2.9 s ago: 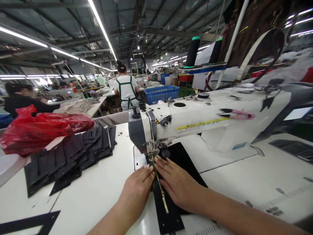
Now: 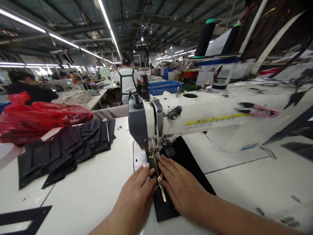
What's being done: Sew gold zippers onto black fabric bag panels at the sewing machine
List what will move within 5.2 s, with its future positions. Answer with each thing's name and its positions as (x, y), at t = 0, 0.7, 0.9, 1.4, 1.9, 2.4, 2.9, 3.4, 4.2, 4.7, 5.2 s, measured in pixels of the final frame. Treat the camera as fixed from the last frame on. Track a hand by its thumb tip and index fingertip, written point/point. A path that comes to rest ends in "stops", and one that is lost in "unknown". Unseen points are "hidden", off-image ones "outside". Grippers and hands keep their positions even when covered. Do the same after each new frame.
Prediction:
black fabric panel with gold zipper and slotted trim: (173, 167) (166, 163) (166, 163) (165, 159) (164, 159) (167, 159) (168, 151) (168, 153) (171, 156) stops
left hand: (154, 184)/(161, 182) (150, 167)/(154, 169) (149, 163)/(153, 166) (153, 173)/(157, 170) (154, 173)/(158, 167) (154, 177)/(157, 167) (152, 183)/(151, 168) (148, 166)/(150, 166) (145, 173)/(153, 171) (151, 172)/(155, 172) (153, 173)/(158, 172)
right hand: (165, 179)/(156, 166) (160, 160)/(150, 157) (160, 156)/(152, 156) (157, 154)/(155, 156) (157, 155)/(155, 152) (159, 156)/(158, 155) (158, 166)/(154, 170) (166, 167)/(162, 165) (161, 175)/(152, 170) stops

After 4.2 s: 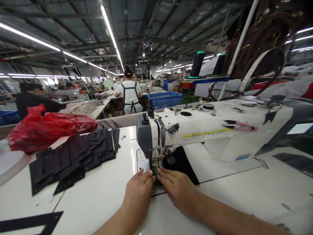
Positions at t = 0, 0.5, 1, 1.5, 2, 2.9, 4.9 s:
black fabric panel with gold zipper and slotted trim: (172, 164) (173, 164) (173, 164) (172, 161) (171, 160) (168, 160) (181, 182)
left hand: (149, 181)/(156, 179) (155, 179)/(158, 179) (156, 179)/(160, 180) (155, 174)/(158, 174) (155, 178)/(158, 175) (155, 169)/(155, 171) (150, 182)/(157, 196)
right hand: (163, 183)/(155, 177) (164, 181)/(157, 177) (163, 182)/(157, 179) (161, 173)/(155, 172) (165, 175)/(158, 172) (161, 165)/(155, 169) unknown

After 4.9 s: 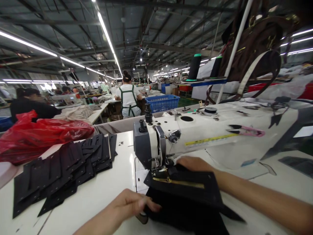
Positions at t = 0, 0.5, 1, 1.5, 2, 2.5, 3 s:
black fabric panel with gold zipper and slotted trim: (186, 199) (189, 197) (191, 200) (187, 198) (188, 199) (183, 193) (184, 193)
left hand: (150, 201)/(159, 217) outside/(213, 222) (153, 194)/(155, 183) (151, 188)/(158, 186) (153, 187)/(158, 185) (151, 181)/(156, 181) (150, 184)/(156, 182)

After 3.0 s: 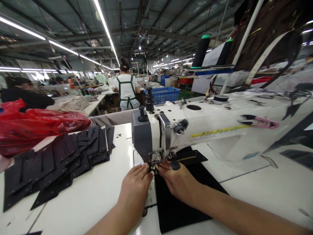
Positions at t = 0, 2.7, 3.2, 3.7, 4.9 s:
black fabric panel with gold zipper: hidden outside outside (177, 199) outside
right hand: (163, 172)/(155, 175) outside outside (220, 189)/(208, 187) (173, 187)/(169, 181)

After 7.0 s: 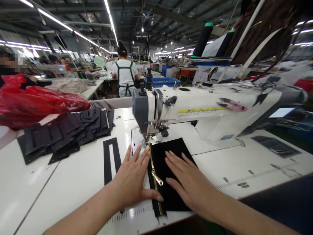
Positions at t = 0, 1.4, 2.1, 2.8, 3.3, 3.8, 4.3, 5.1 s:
black fabric panel with gold zipper: (174, 175) (175, 178) (175, 183) (173, 172) (176, 169) (174, 174) (171, 173) (170, 161)
black slotted rectangular trim: (112, 166) (114, 189) (129, 195) (157, 168) (161, 163) (159, 171) (150, 173) (152, 158)
left hand: (165, 199)/(152, 153) (116, 229)/(122, 191) (119, 173)/(132, 161) (145, 170)/(150, 164) (142, 169)/(149, 160) (143, 166)/(151, 160) (145, 167)/(151, 160) (148, 154)/(154, 150)
right hand: (166, 180)/(161, 159) (154, 164)/(145, 152) (159, 172)/(150, 158) (155, 170)/(147, 153) (157, 167)/(149, 151) (159, 171)/(149, 154) (160, 172)/(147, 156) (162, 161)/(151, 146)

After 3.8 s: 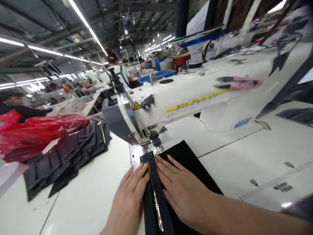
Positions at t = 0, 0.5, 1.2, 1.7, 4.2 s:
black fabric panel with gold zipper: (182, 189) (178, 190) (174, 172) (175, 174) (174, 157)
black slotted rectangular trim: (156, 197) (155, 196) (156, 181) (157, 183) (152, 164)
left hand: (142, 186)/(152, 175) (145, 188)/(152, 175) (147, 169)/(154, 161) (148, 168)/(153, 160) (146, 163)/(150, 158)
right hand: (163, 188)/(148, 168) (166, 188)/(145, 171) (166, 172)/(149, 157) (165, 171)/(149, 157) (162, 184)/(157, 189)

